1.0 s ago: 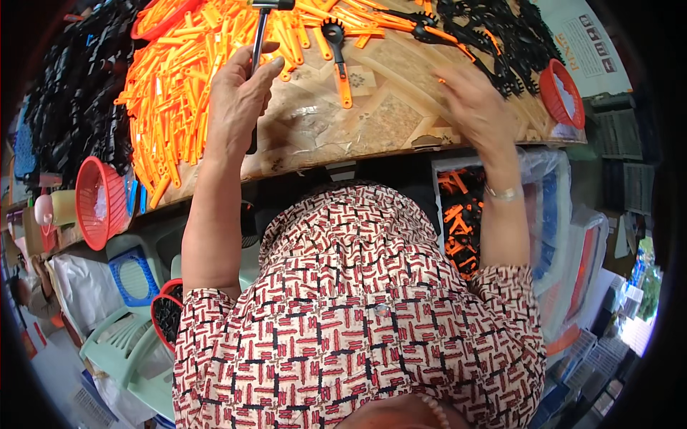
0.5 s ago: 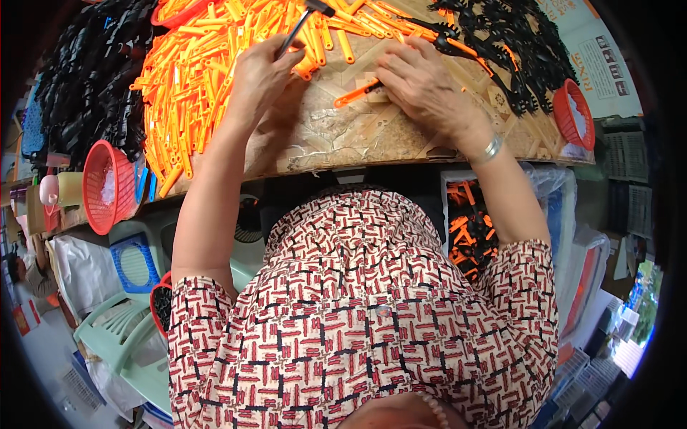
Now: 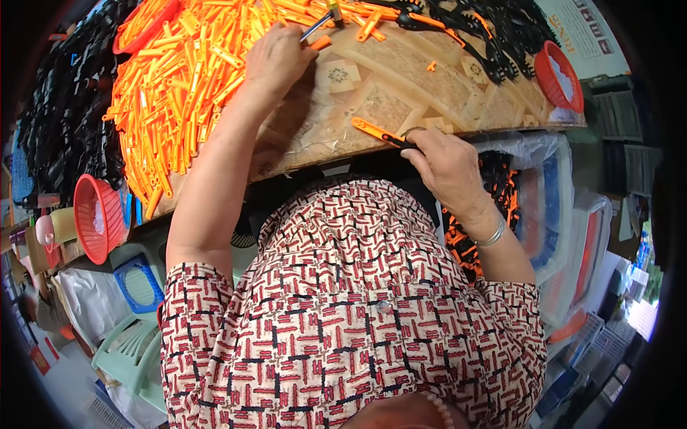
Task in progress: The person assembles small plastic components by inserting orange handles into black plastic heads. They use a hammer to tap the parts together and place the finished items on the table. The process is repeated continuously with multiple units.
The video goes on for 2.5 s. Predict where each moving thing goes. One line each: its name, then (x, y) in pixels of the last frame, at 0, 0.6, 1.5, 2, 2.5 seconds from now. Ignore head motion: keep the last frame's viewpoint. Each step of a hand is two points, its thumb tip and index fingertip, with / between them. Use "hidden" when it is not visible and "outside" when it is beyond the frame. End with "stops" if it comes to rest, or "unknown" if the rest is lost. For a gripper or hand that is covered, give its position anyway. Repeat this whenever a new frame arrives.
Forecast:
small hammer with metal shaft: (313, 29) (382, 119) (372, 77) (321, 79) (284, 68)
black pasta server with orange handle: (397, 140) (391, 153) (386, 156) (390, 155) (411, 163)
orange plastic handle piece: (320, 44) (377, 143) (372, 122) (375, 120) (390, 134)
left hand: (313, 48)/(298, 42) (362, 136)/(361, 122) (360, 98)/(352, 86) (294, 129)/(296, 89) (277, 119)/(270, 77)
right hand: (408, 153)/(416, 143) (384, 156)/(383, 155) (380, 146)/(378, 168) (388, 141)/(378, 162) (408, 157)/(406, 177)

